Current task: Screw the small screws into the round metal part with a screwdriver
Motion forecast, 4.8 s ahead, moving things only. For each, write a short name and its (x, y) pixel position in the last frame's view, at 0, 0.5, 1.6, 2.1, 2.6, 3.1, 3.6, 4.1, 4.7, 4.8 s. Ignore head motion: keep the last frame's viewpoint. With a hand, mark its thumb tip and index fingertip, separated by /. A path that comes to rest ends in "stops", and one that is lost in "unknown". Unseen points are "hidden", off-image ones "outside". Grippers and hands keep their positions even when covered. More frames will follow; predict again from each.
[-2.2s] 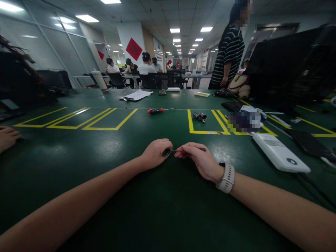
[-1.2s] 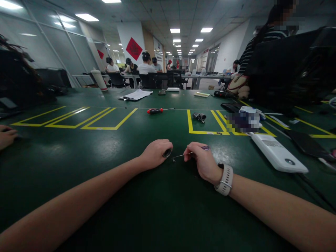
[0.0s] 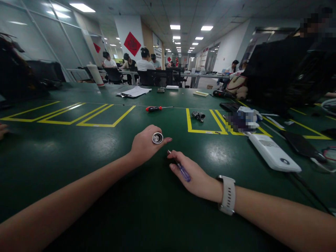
round metal part: (158, 138) (152, 141) (164, 151) (164, 152) (167, 157) (175, 165) (175, 168) stops
purple-handled screwdriver: (180, 167) (192, 188) (206, 170) (205, 177) (209, 182) (206, 193) (200, 203) (199, 203) (205, 194) (204, 194)
left hand: (171, 140)/(161, 138) (171, 136)/(163, 144) (167, 155)/(169, 145) (168, 157)/(169, 146) (170, 160)/(172, 149) (178, 173)/(182, 158) (178, 171)/(183, 162) (178, 171)/(184, 163) (179, 171)/(184, 160) (179, 170)/(183, 159)
right hand: (173, 168)/(166, 162) (180, 182)/(176, 184) (188, 166)/(188, 182) (185, 173)/(187, 189) (189, 172)/(186, 189) (187, 180)/(185, 180) (183, 186)/(180, 188) (183, 187)/(179, 190) (185, 184)/(181, 184) (187, 185)/(182, 184)

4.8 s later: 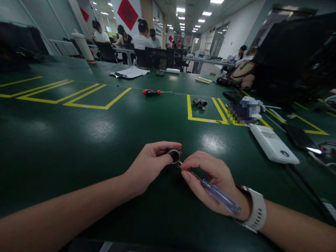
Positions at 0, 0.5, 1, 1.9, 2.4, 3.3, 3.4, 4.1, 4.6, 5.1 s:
round metal part: (174, 155) (175, 156) (174, 156) (176, 148) (173, 146) (169, 145) (169, 145) (168, 147) (174, 152) (174, 155)
purple-handled screwdriver: (207, 185) (208, 184) (206, 188) (211, 162) (210, 189) (206, 154) (206, 152) (199, 187) (199, 196) (200, 202)
left hand: (178, 158)/(183, 146) (179, 159)/(185, 147) (178, 158)/(185, 148) (181, 154)/(179, 138) (178, 149)/(176, 136) (174, 147)/(172, 135) (175, 147)/(173, 135) (174, 149)/(171, 138) (178, 155)/(179, 146) (178, 157)/(179, 149)
right hand: (187, 174)/(181, 173) (192, 172)/(179, 170) (189, 177)/(177, 173) (197, 159)/(192, 169) (195, 174)/(186, 171) (194, 152)/(189, 158) (195, 154)/(192, 161) (189, 174)/(180, 174) (186, 178)/(178, 179) (185, 184)/(178, 183)

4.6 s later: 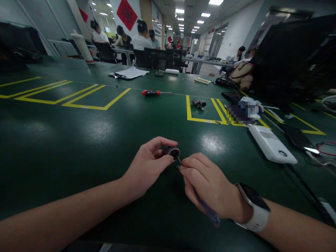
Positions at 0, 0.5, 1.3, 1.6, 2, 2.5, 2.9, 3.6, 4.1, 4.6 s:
round metal part: (174, 153) (174, 156) (170, 147) (171, 147) (172, 146) (175, 153) (176, 158) (173, 149) (165, 131) (163, 133)
purple-handled screwdriver: (198, 196) (199, 202) (208, 160) (207, 163) (202, 194) (205, 198) (203, 199) (213, 185) (196, 135) (187, 143)
left hand: (178, 156)/(178, 147) (177, 157)/(179, 149) (176, 153)/(173, 140) (177, 153)/(173, 137) (177, 149)/(174, 137) (179, 156)/(180, 146) (180, 159)/(182, 148) (180, 159)/(179, 141) (174, 137)/(169, 131) (170, 136)/(165, 135)
right hand: (186, 178)/(178, 179) (185, 184)/(177, 184) (196, 159)/(192, 165) (193, 161)/(188, 168) (190, 183)/(188, 187) (193, 183)/(182, 181) (191, 180)/(180, 179) (197, 171)/(186, 172) (181, 132)/(182, 135) (178, 141)/(169, 139)

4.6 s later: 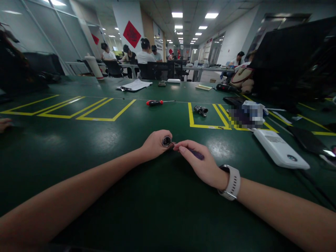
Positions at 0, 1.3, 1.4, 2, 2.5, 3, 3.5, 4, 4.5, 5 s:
left hand: (174, 144)/(169, 143) (171, 143)/(167, 144) (171, 142)/(167, 144) (171, 143)/(167, 144) (171, 143)/(168, 145) (171, 144)/(168, 145) (171, 142)/(167, 143) (169, 142)/(166, 142) stops
right hand: (180, 149)/(172, 147) (184, 142)/(176, 142) (182, 144)/(174, 143) (186, 141)/(178, 142) (184, 142)/(177, 144) (186, 140)/(180, 144) (185, 141)/(178, 144) (181, 144)/(172, 144) (177, 148)/(169, 150) (183, 140)/(176, 142)

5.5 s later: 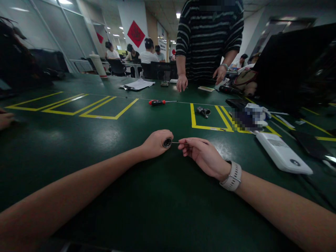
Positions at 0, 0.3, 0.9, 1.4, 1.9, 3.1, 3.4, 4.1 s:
right hand: (187, 140)/(180, 142) (185, 142)/(179, 143) (188, 140)/(182, 143) (190, 141)/(185, 145) (188, 142)/(185, 148) (182, 147)/(176, 148) (185, 146)/(180, 151) (184, 144)/(179, 149)

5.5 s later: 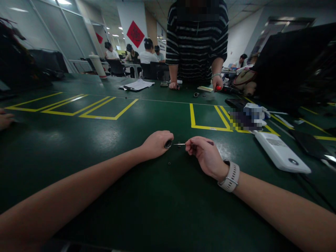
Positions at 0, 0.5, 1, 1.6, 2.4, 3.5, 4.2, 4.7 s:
round metal part: (169, 143) (161, 127) (162, 128) (172, 144) (170, 148) (171, 149) (173, 152) (176, 155)
purple-handled screwdriver: (193, 143) (182, 143) (185, 188) (209, 155) (197, 172) (207, 165) (211, 173) (221, 197)
small screw: hidden hidden hidden hidden hidden (187, 175) (187, 174) (186, 165)
left hand: (169, 144)/(170, 145) (166, 130)/(163, 128) (172, 130)/(165, 127) (180, 147)/(178, 139) (174, 152)/(176, 142) (175, 152)/(176, 143) (176, 154)/(178, 144) (180, 157)/(180, 147)
right hand: (191, 139)/(187, 144) (177, 145)/(173, 140) (179, 185)/(175, 194) (203, 155)/(198, 163) (193, 175)/(184, 174) (195, 165)/(189, 165) (196, 169)/(197, 182) (203, 188)/(195, 188)

